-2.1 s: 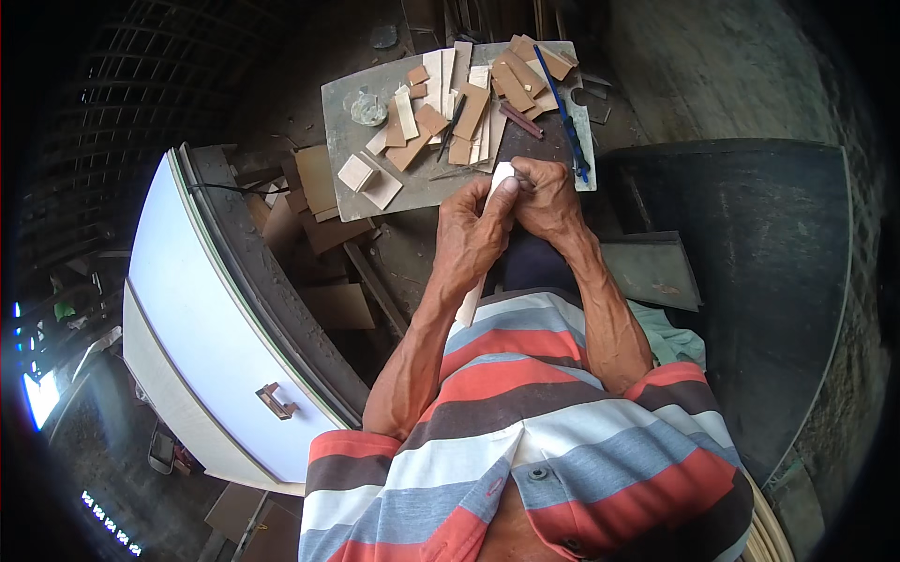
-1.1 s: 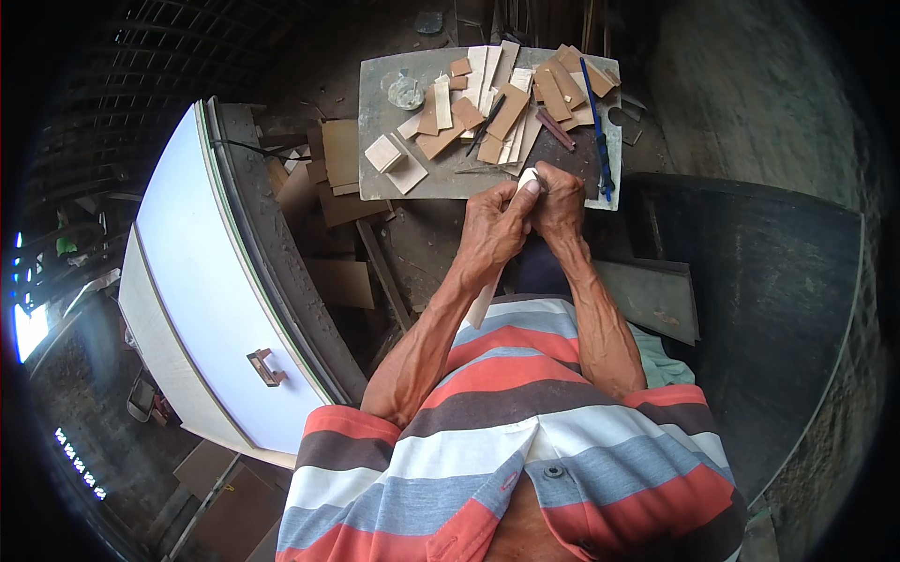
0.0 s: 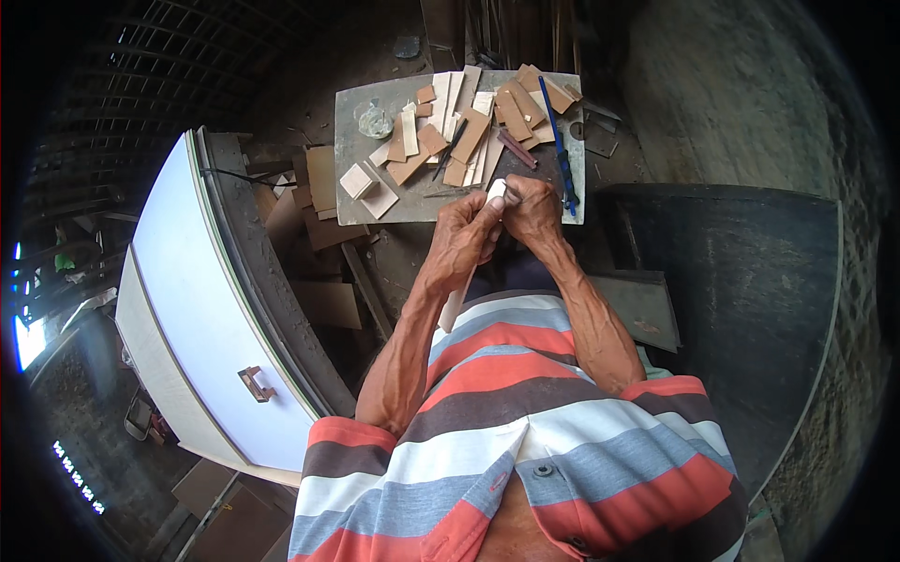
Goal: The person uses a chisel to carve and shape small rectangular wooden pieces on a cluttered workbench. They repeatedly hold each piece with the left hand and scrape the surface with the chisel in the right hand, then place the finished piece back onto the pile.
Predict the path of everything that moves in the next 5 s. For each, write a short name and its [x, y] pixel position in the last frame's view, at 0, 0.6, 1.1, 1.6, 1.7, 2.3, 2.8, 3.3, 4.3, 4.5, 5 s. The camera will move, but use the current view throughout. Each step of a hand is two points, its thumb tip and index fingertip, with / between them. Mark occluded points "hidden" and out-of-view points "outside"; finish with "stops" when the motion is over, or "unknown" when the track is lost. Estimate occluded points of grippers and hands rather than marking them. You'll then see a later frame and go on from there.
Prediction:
long thin wooden strip: [471, 254] [472, 231] [481, 234] [488, 234] [492, 234] [507, 246] [503, 238] [483, 242] [432, 239] [416, 222] [409, 222]
small chisel knife with pale handle: [510, 197] [543, 193] [522, 175] [512, 175] [511, 176] [565, 162] [509, 177] [513, 182] [486, 217] [477, 217] [457, 220]
left hand: [500, 200]/[502, 219] [483, 180]/[495, 186] [487, 183]/[500, 187] [484, 183]/[496, 172] [487, 181]/[493, 167] [505, 192]/[512, 175] [492, 187]/[502, 179] [484, 181]/[495, 199] [451, 228]/[451, 222] [431, 224]/[432, 220] [421, 217]/[421, 216]
right hand: [498, 195]/[506, 198] [530, 200]/[544, 207] [523, 181]/[531, 178] [512, 181]/[518, 176] [511, 180]/[516, 176] [567, 172]/[566, 167] [518, 173]/[521, 176] [516, 192]/[520, 176] [494, 225]/[501, 224] [481, 225]/[489, 224] [462, 232]/[470, 232]

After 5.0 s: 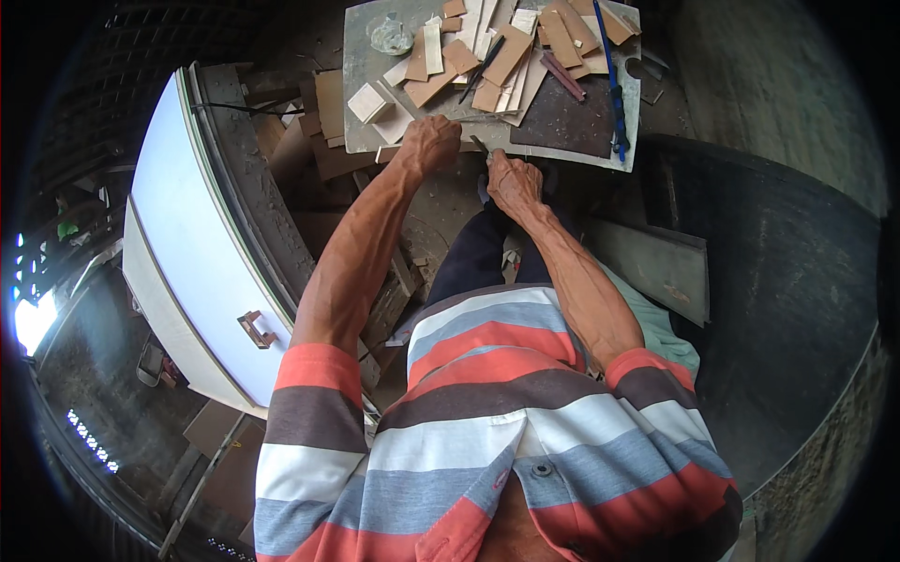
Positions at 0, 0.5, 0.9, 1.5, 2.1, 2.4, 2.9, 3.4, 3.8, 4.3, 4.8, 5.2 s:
long thin wooden strip: [429, 150] [430, 143] [448, 122] [463, 128] [462, 139] [462, 143] [467, 136] [461, 128] [457, 132] [454, 123] [441, 118] [435, 116]
left hand: [442, 146]/[443, 145] [425, 142]/[429, 110] [456, 119]/[452, 112] [474, 139]/[475, 133] [472, 149]/[480, 143] [471, 145]/[479, 141] [472, 145]/[485, 136] [472, 144]/[481, 137] [474, 139]/[479, 135] [470, 140]/[480, 135] [465, 135]/[466, 132] [464, 129]/[463, 129]

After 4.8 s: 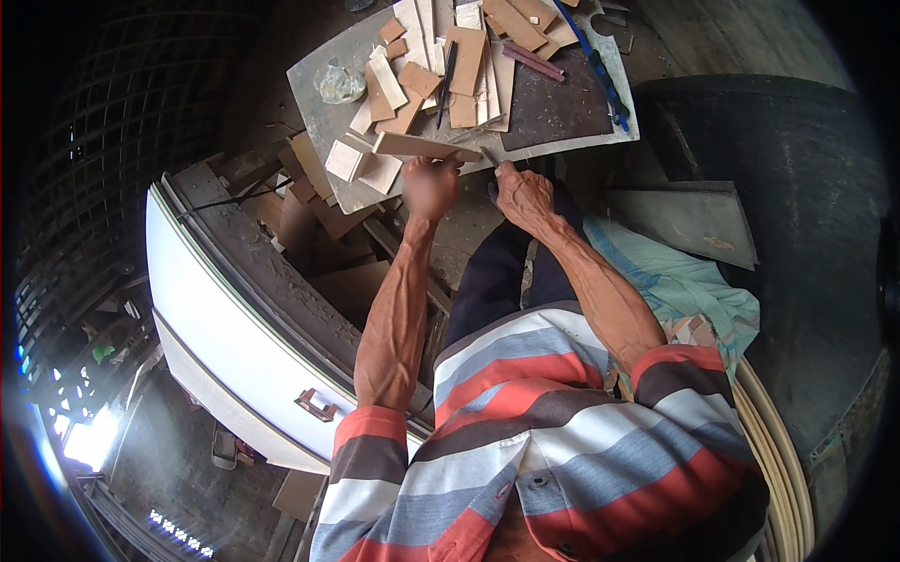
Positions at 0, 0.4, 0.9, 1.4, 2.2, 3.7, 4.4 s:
long thin wooden strip: [425, 148] [418, 147] [433, 152] [424, 153] [436, 169] [569, 104] [568, 104]
small chisel knife with pale handle: [492, 160] [489, 161] [494, 163] [492, 164] [536, 139] [530, 123] [530, 123]
blue hacksaw blade with handle: [596, 60] [596, 60] [596, 60] [596, 60] [596, 60] [671, 109] [673, 122]
left hand: [456, 157]/[456, 154] [452, 152]/[452, 151] [454, 161]/[462, 154] [455, 156]/[454, 154] [461, 172]/[445, 181] [599, 110]/[609, 90] [613, 96]/[604, 90]
right hand: [499, 178]/[507, 176] [495, 178]/[504, 177] [499, 179]/[506, 178] [497, 178]/[506, 179] [538, 145]/[545, 144] [645, 181]/[654, 144] [642, 186]/[645, 150]

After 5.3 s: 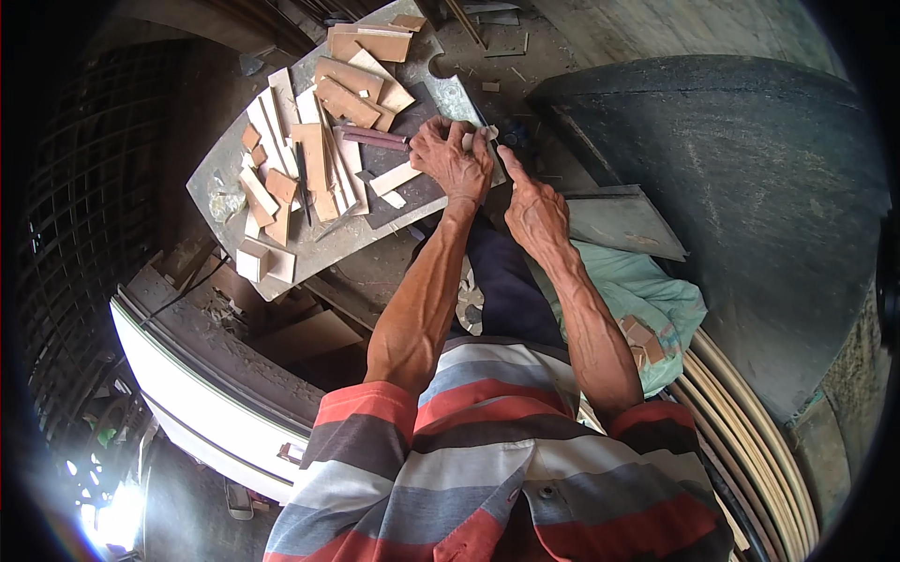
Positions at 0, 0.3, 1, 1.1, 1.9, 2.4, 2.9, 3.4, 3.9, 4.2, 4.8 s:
left hand: [483, 134]/[473, 134] [483, 134]/[473, 134] [477, 144]/[473, 128] [476, 143]/[473, 129] [479, 151]/[476, 129] [479, 155]/[479, 133] [479, 148]/[477, 126] [476, 142]/[475, 126] [475, 140]/[472, 128] [475, 141]/[472, 130] [478, 152]/[477, 128]
right hand: [516, 201]/[504, 150] [528, 219]/[516, 167] [527, 214]/[517, 163] [532, 219]/[521, 167] [532, 195]/[514, 150] [525, 176]/[510, 135] [519, 171]/[505, 129] [518, 175]/[502, 132] [512, 185]/[504, 140] [533, 201]/[520, 159] [524, 171]/[508, 135]

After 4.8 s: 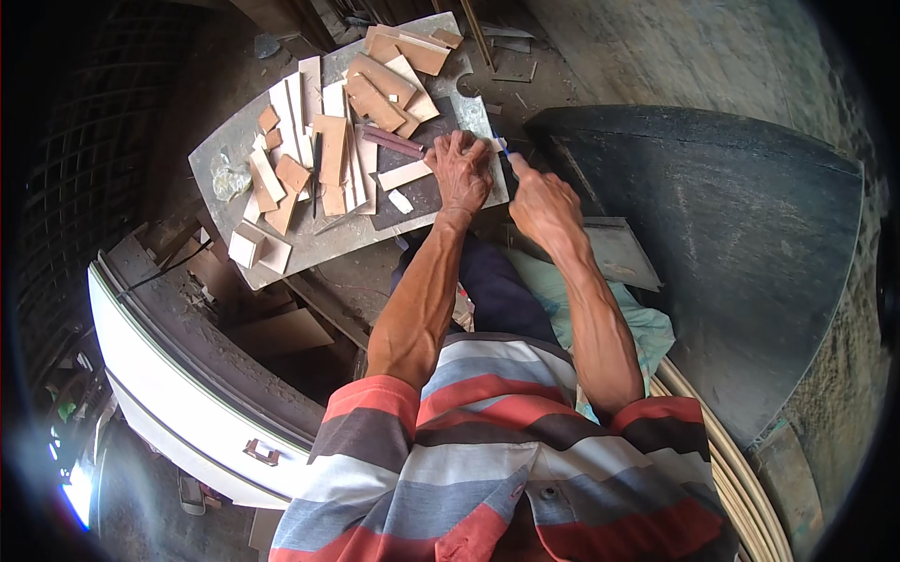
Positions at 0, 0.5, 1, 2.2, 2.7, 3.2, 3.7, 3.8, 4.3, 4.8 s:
blue hacksaw blade with handle: [506, 152] [504, 150] [511, 159] [504, 154] [506, 165] [506, 156] [504, 154] [507, 156] [504, 153] [514, 175]
right hand: [530, 194]/[520, 159] [533, 196]/[520, 159] [530, 211]/[522, 167] [523, 217]/[518, 169] [523, 232]/[520, 186] [532, 215]/[525, 173] [525, 198]/[517, 163] [528, 201]/[519, 160] [524, 218]/[518, 171] [533, 244]/[533, 199]

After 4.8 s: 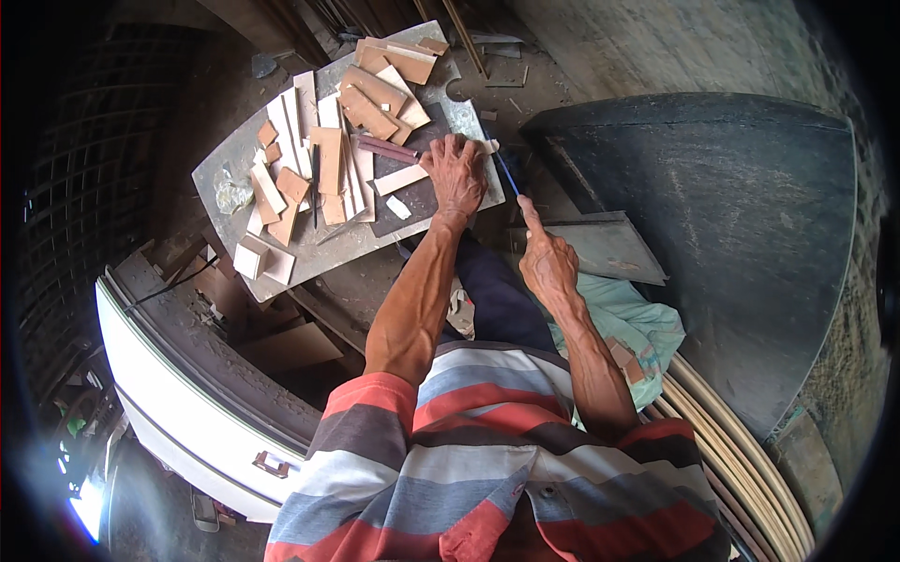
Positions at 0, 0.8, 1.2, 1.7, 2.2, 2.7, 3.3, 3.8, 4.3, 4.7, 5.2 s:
long thin wooden strip: [436, 166] [380, 214] [345, 221] [304, 229] [288, 226] [313, 219] [325, 237] [344, 236] [404, 189] [426, 181] [431, 168]
blue hacksaw blade with handle: [508, 174] [437, 186] [381, 181] [363, 202] [377, 207] [384, 198] [399, 129] [432, 131] [495, 175] [511, 194] [519, 192]
left hand: [478, 164]/[479, 147] [430, 194]/[416, 199] [383, 200]/[372, 205] [331, 191]/[325, 191] [328, 185]/[323, 189] [349, 177]/[341, 182] [377, 215]/[362, 207] [393, 212]/[379, 201] [447, 177]/[449, 169] [465, 175]/[470, 161] [473, 168]/[477, 149]
right hand: [531, 242]/[528, 197] [493, 250]/[466, 206] [439, 241]/[407, 198] [422, 262]/[378, 212] [438, 272]/[401, 215] [449, 266]/[420, 209] [380, 188]/[391, 191] [403, 179]/[411, 190] [512, 240]/[512, 205] [532, 253]/[530, 215] [541, 250]/[539, 210]

